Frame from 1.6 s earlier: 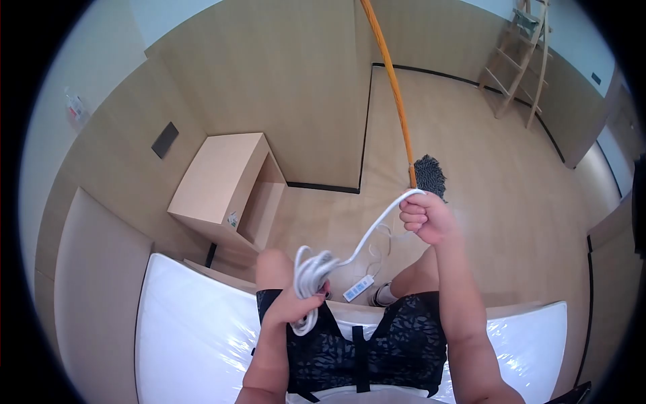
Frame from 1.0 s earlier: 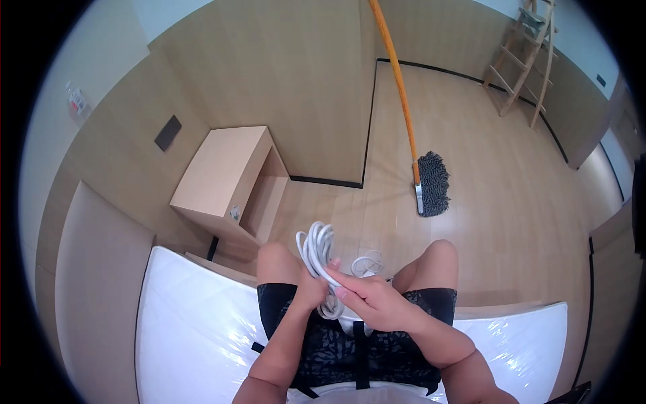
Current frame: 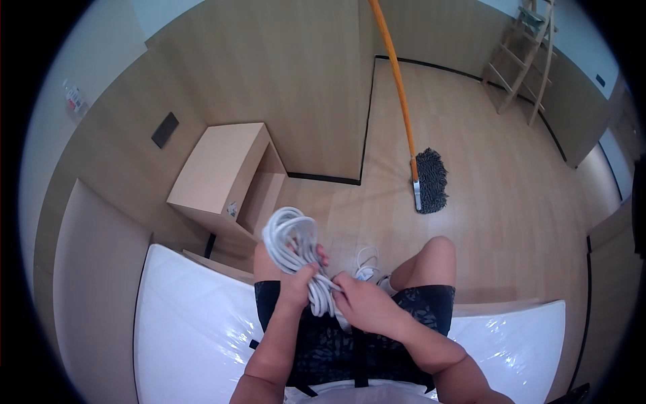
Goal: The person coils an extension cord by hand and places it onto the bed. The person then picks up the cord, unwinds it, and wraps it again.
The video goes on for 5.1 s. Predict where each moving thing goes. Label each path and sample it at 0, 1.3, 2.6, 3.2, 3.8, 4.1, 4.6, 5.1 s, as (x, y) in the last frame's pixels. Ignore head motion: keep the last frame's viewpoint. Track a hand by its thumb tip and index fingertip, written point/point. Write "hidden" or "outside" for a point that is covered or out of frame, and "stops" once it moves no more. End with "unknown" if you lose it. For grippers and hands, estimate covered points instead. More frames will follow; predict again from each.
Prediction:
white extension cord with power strip: (303, 259) (326, 271) (323, 279) (301, 279) (317, 264) (333, 279) (336, 285) (290, 257)
left hand: (314, 266)/(308, 241) (325, 256)/(345, 264) (320, 270)/(350, 260) (293, 283)/(325, 274) (326, 263)/(327, 260) (324, 266)/(342, 263) (350, 282)/(353, 270) (290, 251)/(300, 230)
right hand: (336, 295)/(340, 283) (353, 266)/(350, 253) (362, 276)/(355, 263) (354, 275)/(345, 264) (351, 248)/(346, 255) (330, 263)/(339, 256) (338, 250)/(340, 241) (347, 280)/(339, 276)

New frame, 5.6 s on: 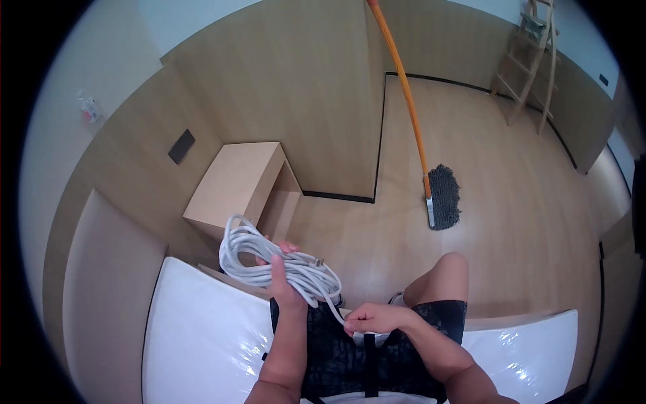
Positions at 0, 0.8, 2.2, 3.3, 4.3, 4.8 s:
white extension cord with power strip: (282, 266) (328, 283) (312, 287) (195, 346) hidden hidden
left hand: (276, 257)/(268, 238) (330, 283)/(341, 269) (341, 297)/(322, 262) (276, 336)/(270, 331) (326, 242)/(318, 227) unknown
right hand: (347, 326)/(353, 336) (370, 261)/(372, 259) (336, 292)/(333, 250) (278, 348)/(272, 345) (364, 304)/(360, 298) unknown

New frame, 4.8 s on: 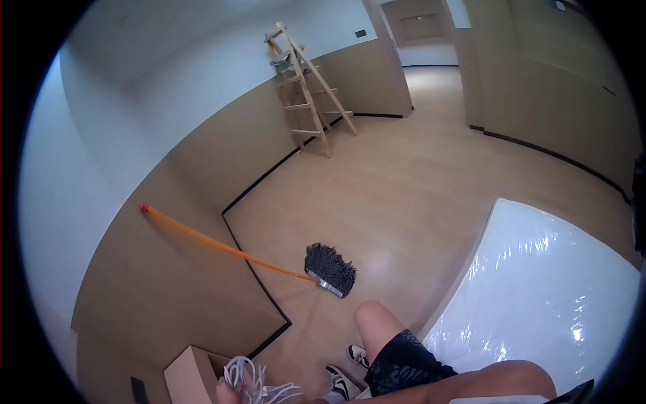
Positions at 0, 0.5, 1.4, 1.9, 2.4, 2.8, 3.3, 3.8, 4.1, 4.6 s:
white extension cord with power strip: hidden (289, 376) (267, 376) (263, 370) (190, 359) (248, 372) (262, 349) (277, 365) (266, 372) (275, 381)

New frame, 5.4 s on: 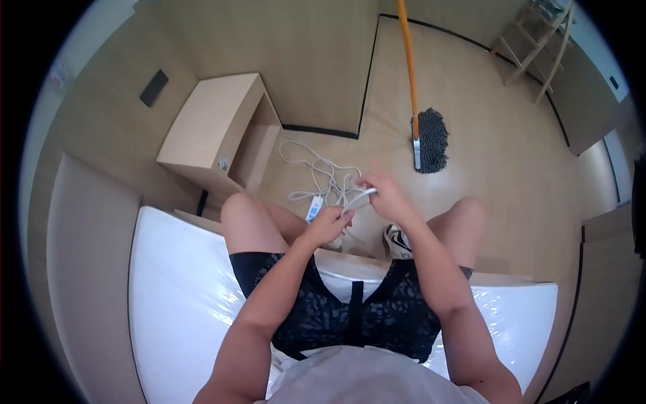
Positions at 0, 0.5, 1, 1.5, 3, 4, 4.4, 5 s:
white extension cord with power strip: (331, 190) (355, 180) (379, 181) (381, 196) (369, 156) (335, 148) (328, 151) (331, 158)
left hand: (351, 212)/(348, 222) (247, 110)/(268, 154) (332, 204)/(312, 231) (334, 203)/(322, 229) (348, 108)/(367, 126) (329, 117)/(342, 134) (278, 115)/(290, 122) (262, 117)/(277, 132)
right hand: (372, 192)/(359, 184) (400, 170)/(398, 170) (439, 153)/(431, 155) (427, 162)/(425, 163) (427, 151)/(418, 148) (372, 176)/(369, 188) (389, 151)/(391, 156) (387, 172)/(392, 175)

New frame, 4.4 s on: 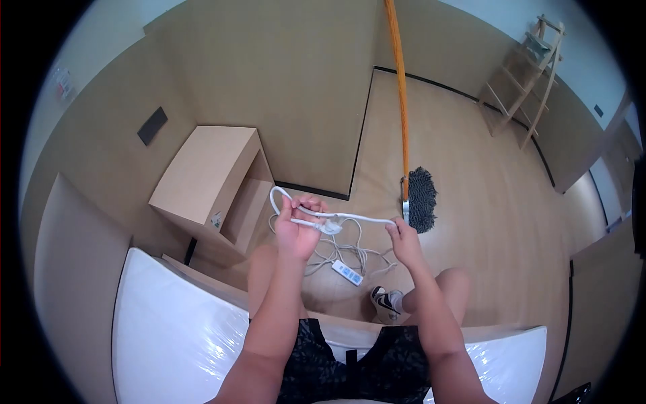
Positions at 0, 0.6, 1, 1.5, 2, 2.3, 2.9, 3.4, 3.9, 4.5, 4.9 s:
white extension cord with power strip: (329, 232) (331, 239) (326, 241) (349, 239) (366, 257) (362, 247) (371, 256) (360, 237) (389, 242) (393, 253) (393, 255)
left hand: (283, 195)/(295, 206) (265, 194)/(281, 212) (287, 195)/(295, 214) (350, 219)/(354, 229) (393, 246)/(393, 259) (360, 220)/(365, 231) (381, 247)/(387, 247) (366, 224)/(370, 218) (396, 256)/(386, 221) (394, 272)/(396, 246) (400, 268)/(400, 253)
right hand: (386, 230)/(387, 234) (383, 250)/(387, 252) (371, 279)/(375, 283) (376, 259)/(378, 258) (388, 248)/(393, 243) (401, 245)/(406, 241) (395, 246)/(399, 244) (394, 239)/(387, 245) (420, 235)/(409, 236) (399, 246)/(405, 242) (408, 233)/(403, 226)

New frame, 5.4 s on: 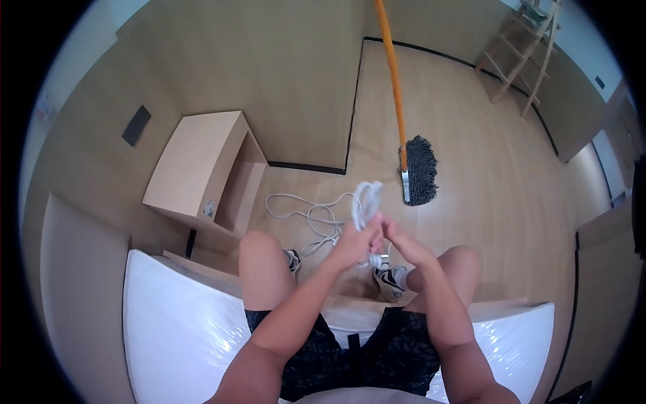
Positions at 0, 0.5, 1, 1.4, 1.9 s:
white extension cord with power strip: (363, 220) (316, 216) (318, 220) (316, 215) (320, 225)
left hand: (377, 218)/(379, 234) (296, 180)/(305, 192) (304, 180)/(309, 203) (308, 181)/(312, 202) (298, 184)/(307, 202)
right hand: (386, 224)/(371, 224) (374, 244)/(376, 264) (374, 223)/(365, 237) (378, 226)/(367, 236) (345, 278)/(352, 282)

